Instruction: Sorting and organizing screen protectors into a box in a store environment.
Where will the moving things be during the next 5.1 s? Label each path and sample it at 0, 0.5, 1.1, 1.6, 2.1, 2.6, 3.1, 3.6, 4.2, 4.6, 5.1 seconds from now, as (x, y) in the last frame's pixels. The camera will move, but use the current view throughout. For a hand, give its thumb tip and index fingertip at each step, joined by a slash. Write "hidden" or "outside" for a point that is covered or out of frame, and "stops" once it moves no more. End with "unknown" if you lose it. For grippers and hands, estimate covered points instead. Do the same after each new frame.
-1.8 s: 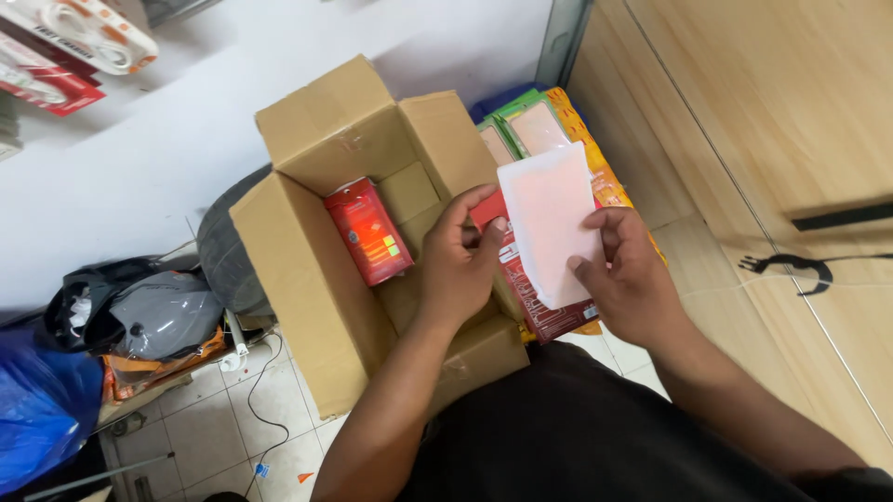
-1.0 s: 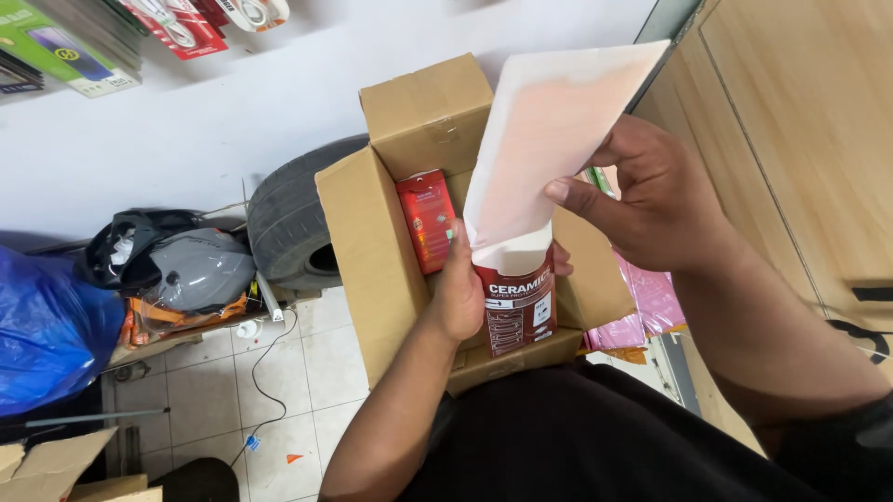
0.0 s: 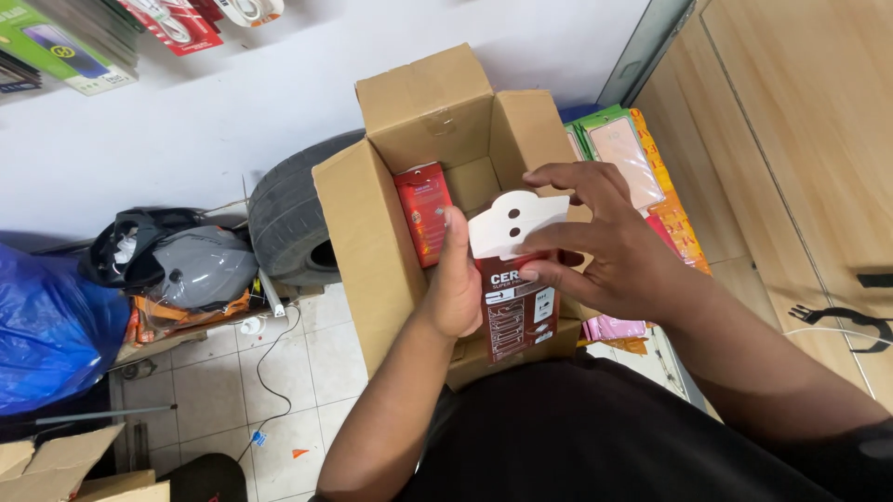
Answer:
red Ceramics package with police picture: (519, 286) (530, 298) (536, 223) (502, 216) (485, 195) (467, 219) (419, 209) (423, 207) (427, 214) stops
red 99D matte screen protector: hidden hidden (641, 269) (641, 269) (641, 269) (641, 269) (641, 269) (641, 269) (641, 269) (641, 269) (610, 257)
left hand: (440, 209)/(535, 205) (506, 241)/(506, 209) (512, 237)/(511, 197) (465, 184)/(482, 167) (452, 162)/(396, 128) (439, 184)/(442, 166) (399, 246)/(396, 241) (409, 245)/(405, 245) (421, 237)/(416, 236) (637, 233)/(634, 230) (623, 267)/(608, 263)
right hand: (525, 281)/(526, 254) (537, 283)/(572, 238) (526, 304)/(521, 252) (524, 184)/(527, 134) (509, 275)/(511, 209) (505, 254)/(515, 210) (440, 242)/(441, 207) (427, 246)/(434, 219) (466, 281)/(440, 227) (589, 293)/(593, 255) (603, 296)/(641, 246)

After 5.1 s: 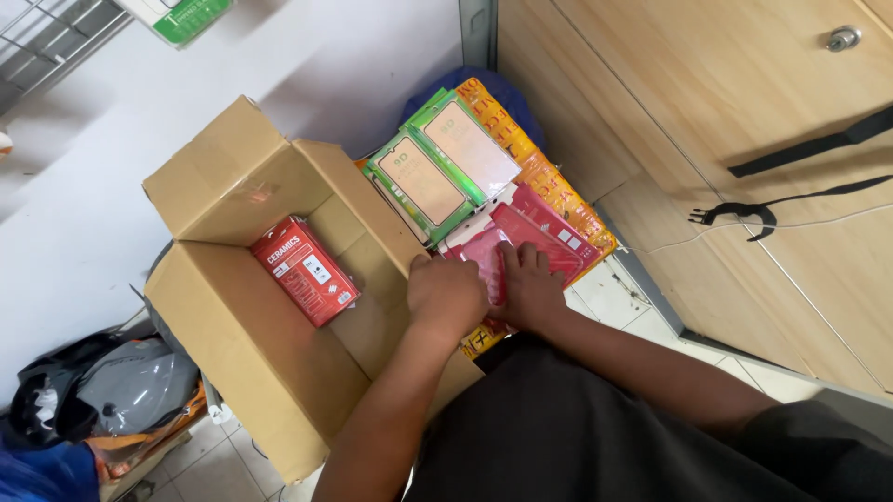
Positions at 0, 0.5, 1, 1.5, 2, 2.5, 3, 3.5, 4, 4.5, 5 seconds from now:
red 99D matte screen protector: (486, 261) (511, 252) (473, 289) (411, 311) (375, 337) (392, 274) (308, 218) (305, 337) (318, 343) hidden hidden
red glossy screen protector package: hidden (484, 251) (434, 285) (363, 335) (329, 340) (353, 351) (334, 384) (360, 386) (358, 382) (381, 382) (356, 341)
left hand: (477, 287)/(465, 284) (486, 265)/(443, 210) (368, 233)/(426, 204) (286, 303)/(348, 249) (238, 335)/(291, 268) (205, 339)/(306, 273) (141, 410)/(305, 325) (185, 388)/(323, 314) (179, 390)/(309, 312) (281, 365)/(310, 325) (263, 337)/(260, 314)
right hand: (484, 308)/(504, 246) (503, 300)/(531, 228) (480, 301)/(485, 247) (412, 326)/(414, 298) (379, 351)/(383, 325) (370, 308)/(361, 282) (258, 292)/(216, 200) (300, 358)/(268, 327) (317, 393)/(284, 357) (337, 394)/(329, 363) (364, 406)/(352, 386)

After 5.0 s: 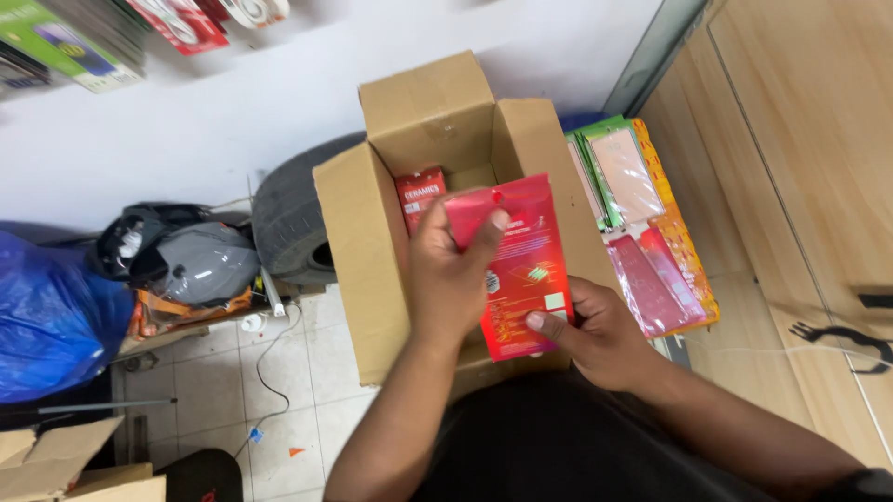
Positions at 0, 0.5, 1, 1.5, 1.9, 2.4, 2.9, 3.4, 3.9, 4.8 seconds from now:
red glossy screen protector package: (516, 269) (483, 228) (501, 239) (470, 270) (424, 208) (425, 212) (420, 215) (430, 209) stops
red 99D matte screen protector: (642, 283) (642, 283) (642, 283) (642, 283) (642, 283) (642, 283) (642, 283) (642, 283) (609, 258) (627, 262)
red glossy screen protector package: hidden hidden hidden hidden hidden hidden hidden hidden (611, 232) (578, 251)
left hand: (500, 216)/(490, 200) (502, 252)/(510, 239) (509, 258)/(452, 199) (463, 264)/(454, 251) (435, 287)/(416, 277) (438, 294)/(426, 291) (450, 291)/(438, 290) (542, 254)/(525, 257) (629, 284)/(592, 277) (579, 196)/(620, 189)
right hand: (532, 317)/(518, 299) (502, 336)/(496, 252) (528, 293)/(540, 242) (493, 271)/(492, 251) (432, 231)/(438, 190) (435, 254)/(417, 209) (426, 258)/(416, 208) (535, 242)/(546, 196) (604, 298)/(644, 248) (650, 276)/(661, 233)

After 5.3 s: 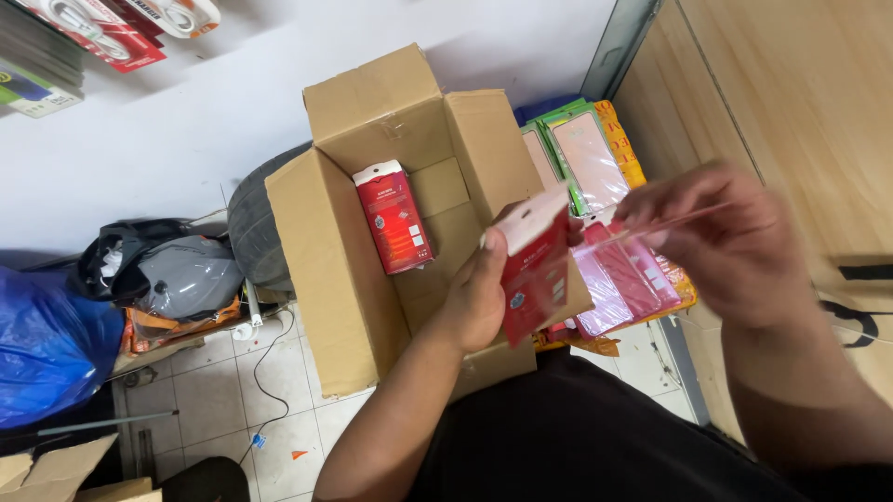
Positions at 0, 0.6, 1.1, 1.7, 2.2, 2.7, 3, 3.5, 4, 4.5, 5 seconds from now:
red 99D matte screen protector: (656, 227) (597, 171) (518, 239) (515, 263) hidden hidden hidden hidden hidden hidden hidden
red glossy screen protector package: (536, 268) (519, 309) (521, 308) (521, 302) (537, 310) (528, 302) (541, 253) (495, 273) (432, 237) (415, 269) (396, 220)
left hand: (488, 230)/(555, 209) (449, 243)/(558, 231) (435, 231)/(547, 213) (445, 233)/(557, 231) (496, 246)/(508, 209) (499, 240)/(488, 219) (549, 267)/(511, 191) (460, 233)/(475, 216) (438, 263)/(404, 209) (400, 299)/(393, 277) (387, 319)/(388, 313)
right hand: (649, 229)/(666, 209) (607, 206)/(606, 170) (547, 261)/(546, 228) (534, 287)/(541, 243) (532, 305)/(554, 246) (534, 317)/(516, 283) (538, 305)/(532, 240) (525, 299)/(544, 223) (460, 333)/(446, 279) (430, 296)/(439, 260) (399, 274)/(409, 206)

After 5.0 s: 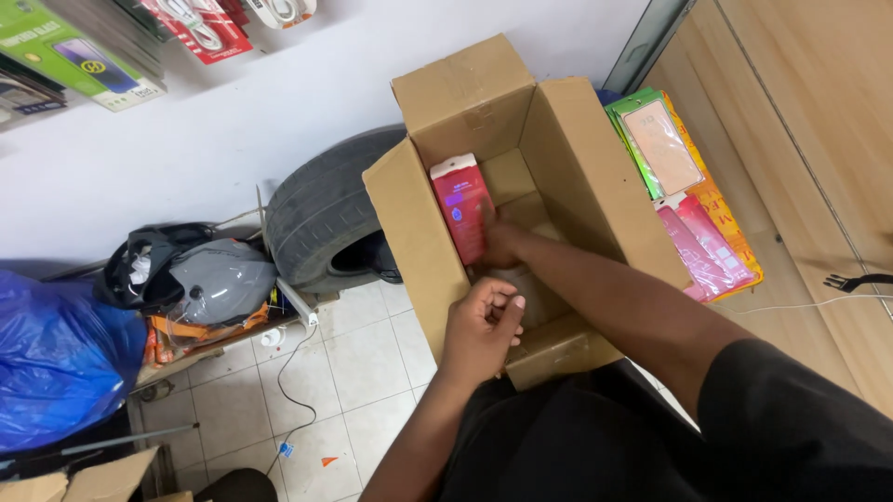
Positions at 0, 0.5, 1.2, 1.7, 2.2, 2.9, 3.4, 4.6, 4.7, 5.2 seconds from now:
red 99D matte screen protector: (688, 251) (688, 251) (688, 251) (656, 234) (677, 246) (679, 232) (781, 97) (717, 162) (706, 184) (683, 211)
red glossy screen protector package: hidden hidden hidden (657, 217) (676, 237) (684, 232) (699, 249) (738, 279) (731, 281) (722, 275)
left hand: (521, 300)/(517, 294) (523, 305)/(518, 298) (660, 285)/(654, 237) (715, 270)/(677, 241) (711, 265)/(681, 237) (666, 158)/(712, 150) (662, 173)/(746, 185) (767, 242)/(770, 195) (757, 239)/(757, 194) (755, 240)/(755, 184)
right hand: (476, 263)/(485, 194) (492, 260)/(467, 201) (739, 222)/(759, 212) (662, 275)/(710, 210) (722, 248)/(733, 216) (735, 239)/(734, 206) (864, 113)/(868, 82) (827, 164)/(892, 45) (813, 178)/(867, 96) (798, 193)/(808, 165)

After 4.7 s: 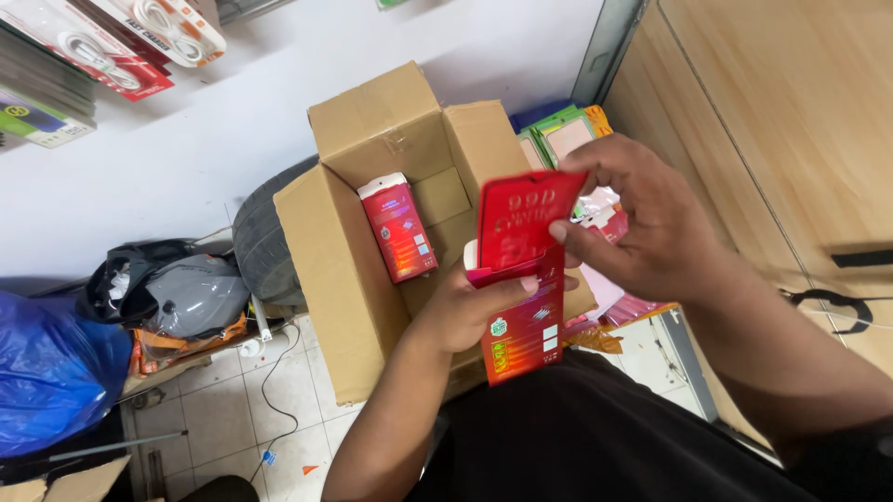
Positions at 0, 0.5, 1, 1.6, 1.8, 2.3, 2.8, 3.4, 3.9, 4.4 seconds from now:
red 99D matte screen protector: (523, 223) (511, 248) (506, 261) hidden hidden hidden hidden hidden hidden hidden
red glossy screen protector package: (522, 321) (512, 315) (513, 314) (495, 304) (482, 312) (450, 323) (417, 333) (398, 256) (394, 223) (387, 225)
left hand: (533, 283)/(551, 237) (527, 285)/(545, 228) (529, 286)/(540, 236) (485, 254)/(482, 221) (470, 271)/(455, 246) (424, 283)/(422, 274) (366, 289)/(376, 274) (387, 298)/(370, 278) (424, 354)/(414, 356) (421, 350)/(410, 352)
right hand: (558, 230)/(570, 161) (551, 244)/(549, 219) (533, 273)/(524, 241) (517, 301)/(514, 262) (498, 304)/(485, 292) (463, 272)/(460, 257) (427, 261)/(428, 260) (408, 267)/(403, 250) (403, 251)/(415, 213) (394, 276)/(401, 213)

